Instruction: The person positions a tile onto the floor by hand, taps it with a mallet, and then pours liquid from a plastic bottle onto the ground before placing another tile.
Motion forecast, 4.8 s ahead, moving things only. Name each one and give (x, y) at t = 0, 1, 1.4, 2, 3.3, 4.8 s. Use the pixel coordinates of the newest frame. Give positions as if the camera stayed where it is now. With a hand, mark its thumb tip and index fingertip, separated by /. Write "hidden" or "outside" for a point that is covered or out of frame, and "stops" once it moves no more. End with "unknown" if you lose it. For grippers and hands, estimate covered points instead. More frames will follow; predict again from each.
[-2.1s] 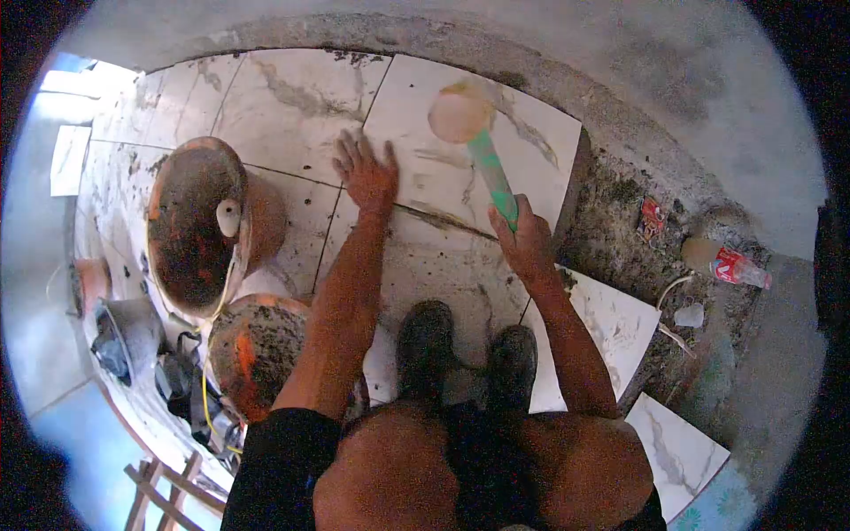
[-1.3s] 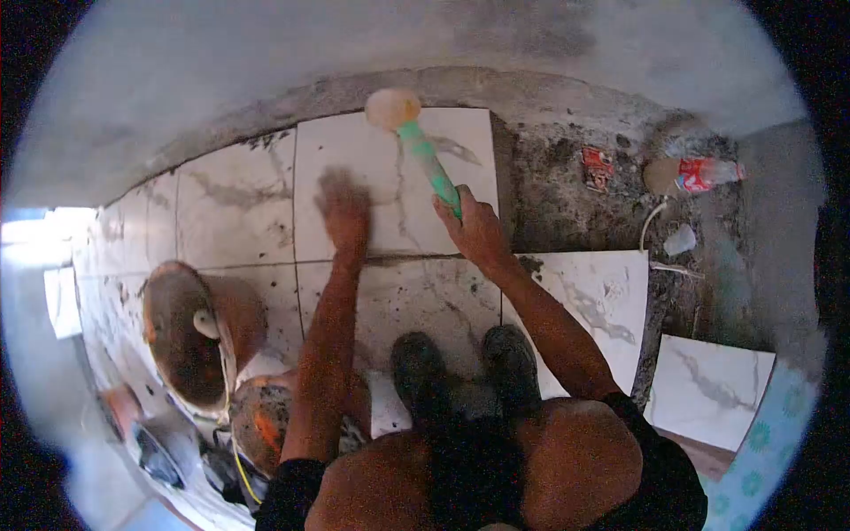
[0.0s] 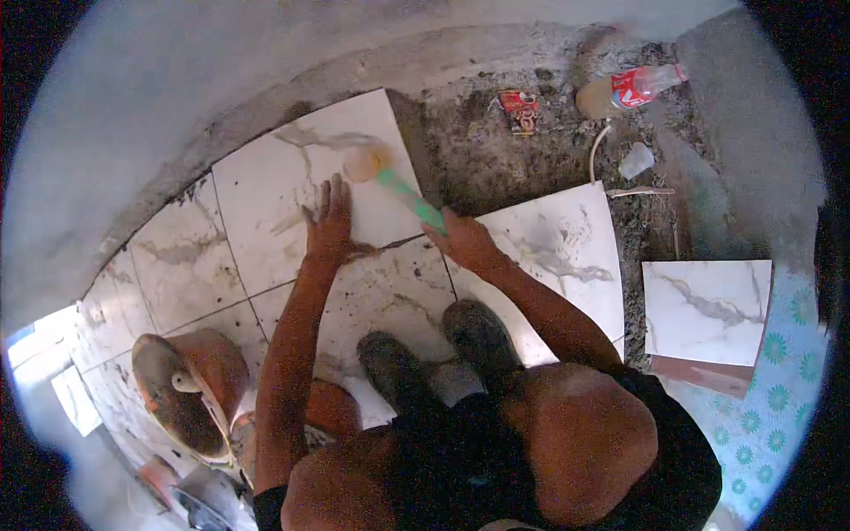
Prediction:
rubber mallet with green handle: (388, 179) (575, 314) stops
plastic bottle with red label: (630, 89) (630, 89) (630, 89) (685, 144) (583, 183) (689, 382)
small red packet: (519, 112) (519, 112) (519, 112) (519, 112) (519, 112) (612, 178)
left hand: (373, 256)/(343, 185) (366, 232)/(367, 226) (392, 264)/(395, 225) (398, 331)/(400, 287) (422, 320)/(427, 273) (625, 209)/(616, 195)
right hand: (424, 229)/(446, 224) (586, 348)/(598, 344) (638, 133)/(660, 130) (692, 141)/(710, 129) (576, 152)/(583, 131) (691, 382)/(703, 398)

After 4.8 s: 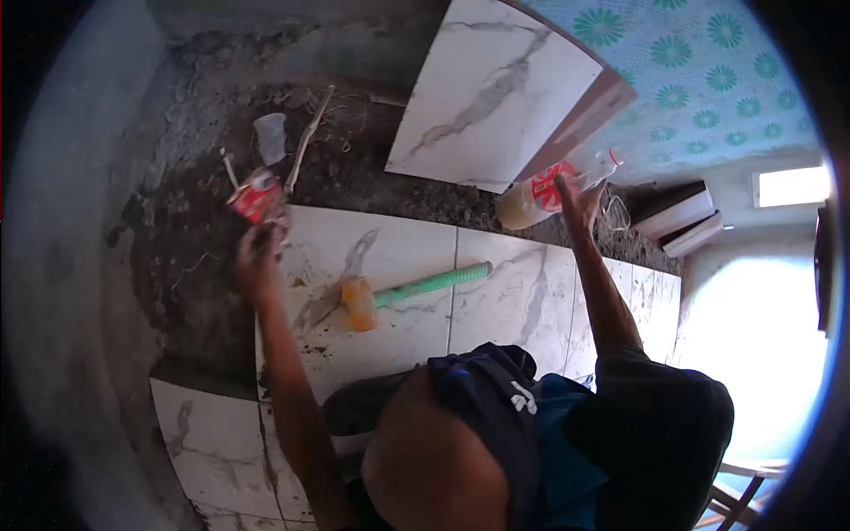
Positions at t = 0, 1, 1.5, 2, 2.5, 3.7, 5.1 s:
plastic bottle with red label: (552, 190) (589, 191) (583, 218) (583, 218) (583, 218) hidden hidden
small red packet: (259, 199) (421, 198) (421, 198) (421, 198) (421, 198) (421, 198) hidden
white marble-pattern tile: (489, 96) (489, 96) (481, 98) (482, 140) (377, 81) (215, 277) (217, 288)
left hand: (274, 229)/(263, 222) (221, 417)/(194, 395) (265, 411)/(239, 384) (359, 412)/(344, 380) (321, 297)/(292, 283) (197, 380)/(198, 388) (197, 381)/(192, 397)
right hand: (558, 179)/(594, 163) (586, 183)/(618, 191) (542, 61)/(552, 46) (543, 71)/(565, 74) outside (202, 187)/(213, 173) (191, 198)/(203, 180)

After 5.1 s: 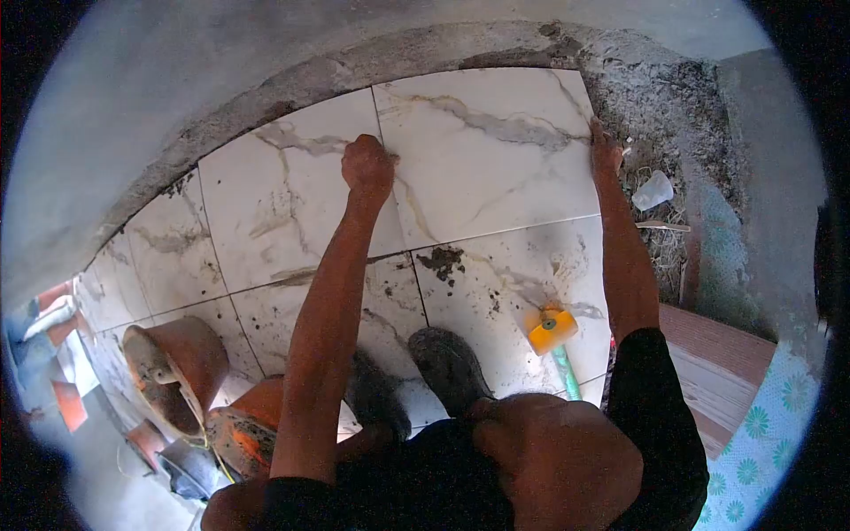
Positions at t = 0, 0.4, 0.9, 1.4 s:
right hand: (594, 120)/(599, 122) (590, 127)/(601, 124) (590, 125)/(592, 132) (594, 126)/(594, 146)

